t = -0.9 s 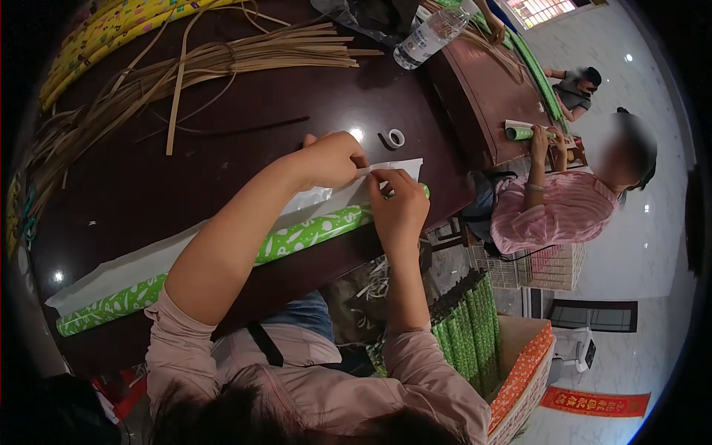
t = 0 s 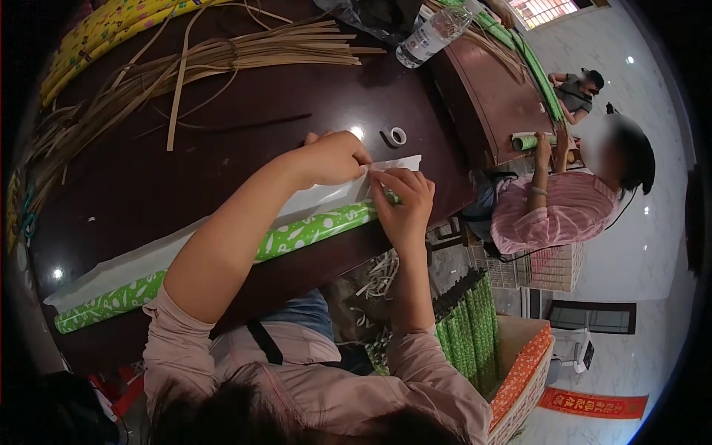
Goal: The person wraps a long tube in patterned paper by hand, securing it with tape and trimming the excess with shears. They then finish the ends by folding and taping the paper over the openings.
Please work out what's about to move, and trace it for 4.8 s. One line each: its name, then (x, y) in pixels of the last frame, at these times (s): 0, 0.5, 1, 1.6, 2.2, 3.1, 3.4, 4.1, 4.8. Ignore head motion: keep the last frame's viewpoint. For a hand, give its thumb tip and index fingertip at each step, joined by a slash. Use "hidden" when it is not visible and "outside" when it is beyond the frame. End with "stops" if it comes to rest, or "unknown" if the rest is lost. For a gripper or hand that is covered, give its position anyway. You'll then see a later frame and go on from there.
left hand: (358, 177)/(368, 168) (363, 177)/(368, 172) (364, 180)/(366, 171) (368, 172)/(373, 148) (366, 180)/(382, 123) (362, 179)/(374, 110) (362, 179)/(371, 112) stops
right hand: (375, 182)/(376, 175) (391, 173)/(397, 159) (382, 169)/(382, 164) (379, 164)/(381, 159) (388, 162)/(389, 155) (382, 178)/(382, 171) (383, 173)/(384, 170) stops

